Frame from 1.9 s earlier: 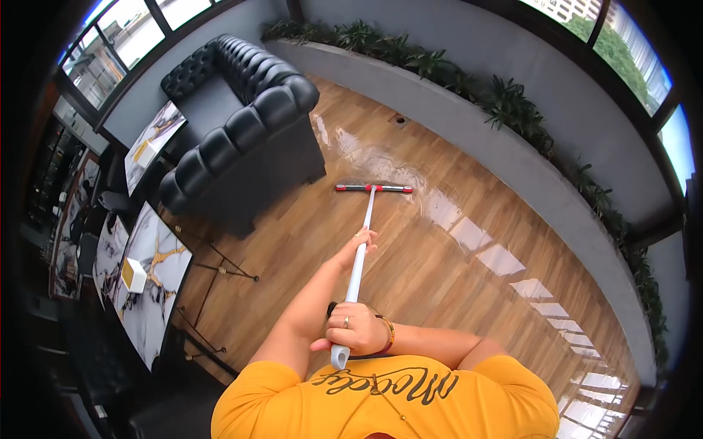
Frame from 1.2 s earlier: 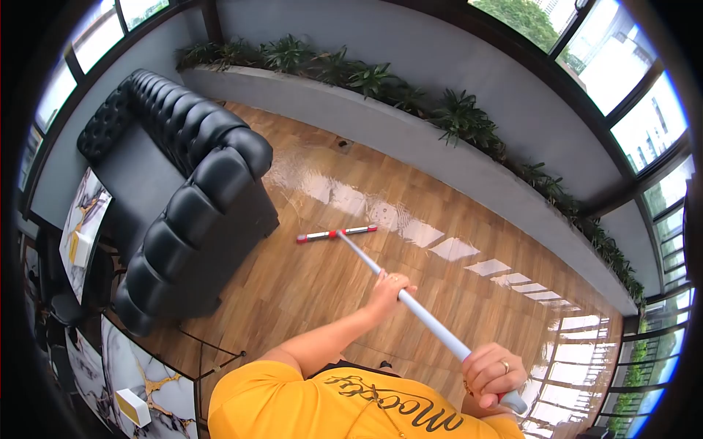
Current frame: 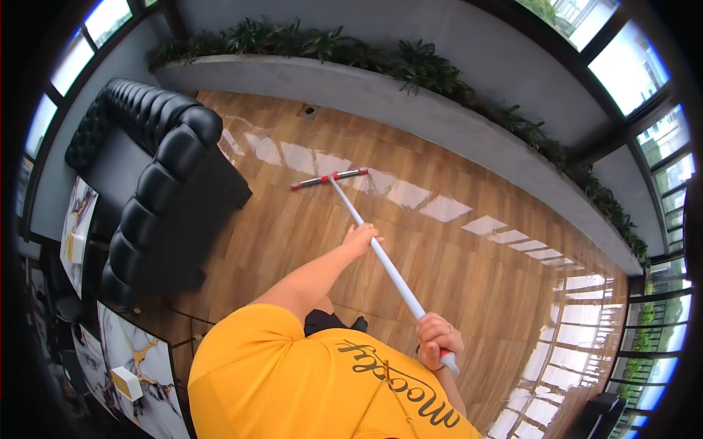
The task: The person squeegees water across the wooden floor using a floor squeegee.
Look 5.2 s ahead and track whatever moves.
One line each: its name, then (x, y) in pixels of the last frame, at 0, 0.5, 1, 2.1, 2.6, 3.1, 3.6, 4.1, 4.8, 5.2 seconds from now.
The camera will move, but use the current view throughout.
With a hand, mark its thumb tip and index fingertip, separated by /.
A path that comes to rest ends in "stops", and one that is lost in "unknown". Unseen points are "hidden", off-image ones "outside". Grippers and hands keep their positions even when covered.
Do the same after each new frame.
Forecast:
floor squeegee with grey pole and red trim: (376, 246) (330, 129) (331, 121) (302, 149) (308, 50) (271, 31) (293, 29) (249, 17) (239, 32) (208, 42)
left hand: (382, 241)/(374, 242) (343, 143)/(338, 142) (349, 138)/(344, 141) (312, 180)/(308, 188) (324, 69)/(322, 74) (275, 50)/(272, 55) (299, 46)/(298, 47) (256, 35)/(254, 35) (248, 43)/(246, 45) (214, 55)/(211, 56)
right hand: (432, 344)/(433, 345) (340, 149)/(346, 157) (352, 127)/(360, 143) (384, 48)/(387, 61) outside outside outside outside outside (243, 0)/(243, 3)

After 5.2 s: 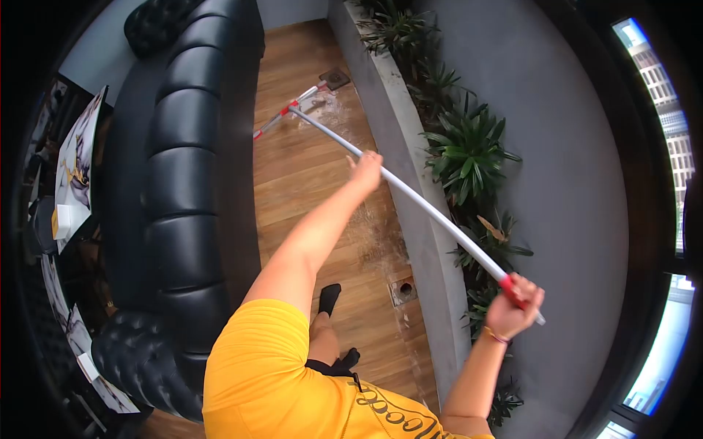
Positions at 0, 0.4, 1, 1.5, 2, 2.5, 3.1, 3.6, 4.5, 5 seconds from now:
floor squeegee with grey pole and red trim: (392, 179) (411, 218) (456, 385) outside (486, 423) outside (467, 419) (393, 370) (451, 381) (434, 374)
left hand: (382, 175)/(379, 166) (395, 203)/(396, 195) (442, 356)/(444, 346) (434, 411)/(432, 409) (483, 396)/(480, 393) (440, 386)/(436, 386) (464, 393)/(465, 390) (385, 330)/(377, 325) (433, 348)/(436, 341) (423, 361)/(426, 348)
right hand: (542, 294)/(528, 306) (512, 323)/(501, 328) outside outside unknown

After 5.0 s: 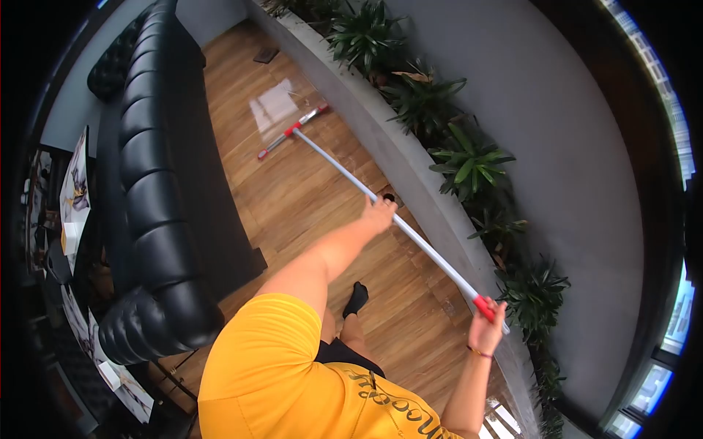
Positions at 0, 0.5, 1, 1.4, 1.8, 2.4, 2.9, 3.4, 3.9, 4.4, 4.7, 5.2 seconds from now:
floor squeegee with grey pole and red trim: (400, 222) (472, 290) (434, 314) (346, 316) (405, 231) (361, 309) (367, 321) (364, 438) outside outside outside outside
left hand: (393, 223)/(391, 207) (458, 283)/(459, 273) (427, 301)/(422, 291) (351, 302)/(345, 295) (416, 216)/(406, 209) (364, 264)/(362, 254) (364, 293)/(364, 284) (370, 402)/(374, 399) outside (321, 427)/(327, 424) outside (290, 396)/(288, 393)
right hand: (507, 307)/(498, 305) (609, 381)/(593, 388) unknown

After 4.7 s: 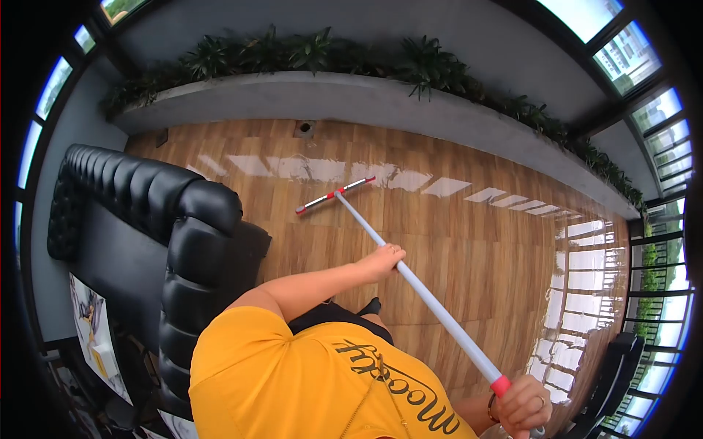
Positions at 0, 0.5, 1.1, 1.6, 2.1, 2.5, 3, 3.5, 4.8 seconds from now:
floor squeegee with grey pole and red trim: (406, 272) (321, 213) (322, 225) (402, 317) (435, 362) (476, 398) (517, 398) (552, 408) outside
left hand: (396, 266)/(398, 258) (329, 201)/(324, 197) (335, 216)/(328, 214) (381, 285)/(372, 275) (401, 317)/(399, 311) (448, 355)/(445, 349) (502, 367)/(500, 362) (534, 409)/(533, 405) outside
right hand: (529, 433)/(516, 416) (361, 322)/(365, 318) (334, 335)/(345, 333) outside/(459, 433) (480, 435)/(490, 427) outside outside outside outside

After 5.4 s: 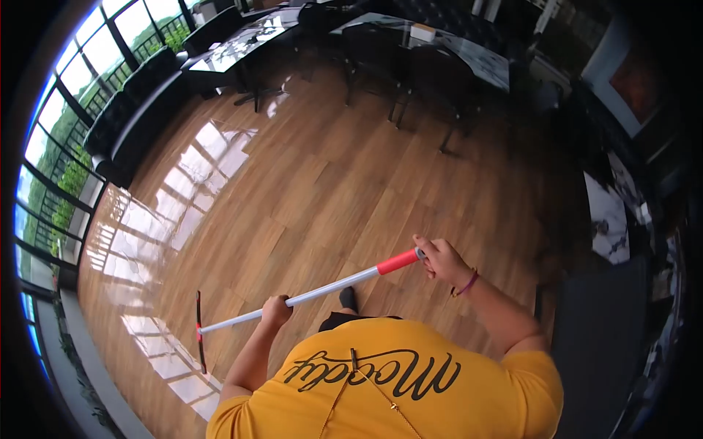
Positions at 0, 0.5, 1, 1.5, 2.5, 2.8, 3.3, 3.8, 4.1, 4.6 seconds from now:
floor squeegee with grey pole and red trim: (299, 299) (309, 142) (292, 101) (244, 76) (197, 70) (193, 67) (154, 121) (160, 82) (154, 90) (151, 90)
left hand: (290, 303)/(291, 300) (349, 151)/(349, 150) (299, 119)/(300, 121) (256, 93)/(256, 94) (205, 84)/(205, 86) (202, 75)/(203, 75) (164, 135)/(165, 137) (171, 89)/(172, 90) (164, 100)/(164, 102) (161, 105)/(161, 106)
right hand: (420, 237)/(426, 261) (474, 71)/(464, 78) (336, 29)/(334, 37) (276, 2)/(276, 10) (213, 16)/(214, 21) (204, 14)/(204, 19) (165, 72)/(165, 77) (163, 35)/(162, 41) (162, 47)/(160, 53) (157, 50)/(155, 55)

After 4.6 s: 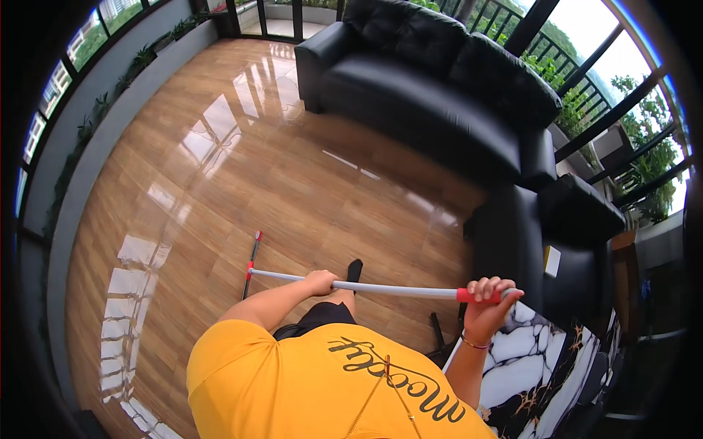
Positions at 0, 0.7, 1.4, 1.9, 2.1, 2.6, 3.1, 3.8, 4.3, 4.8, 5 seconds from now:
floor squeegee with grey pole and red trim: (347, 285) (512, 166) (479, 92) (415, 97) (436, 116) (426, 96) (339, 74) (350, 45) (302, 29) (290, 4) (276, 12)
left hand: (337, 289)/(337, 286) (510, 186)/(505, 185) (477, 106)/(474, 106) (404, 122)/(403, 122) (461, 123)/(459, 123) (452, 105)/(451, 105) (335, 96)/(334, 98) (355, 63)/(353, 65) (302, 53)/(298, 56) (299, 17)/(300, 19) (283, 24)/(283, 25)
right hand: (526, 293)/(501, 291) (638, 165)/(625, 164) (554, 50)/(545, 52) (502, 75)/(495, 78) (565, 90)/(559, 95) (544, 62)/(534, 65) (422, 39)/(413, 44) outside/(415, 3) outside outside outside

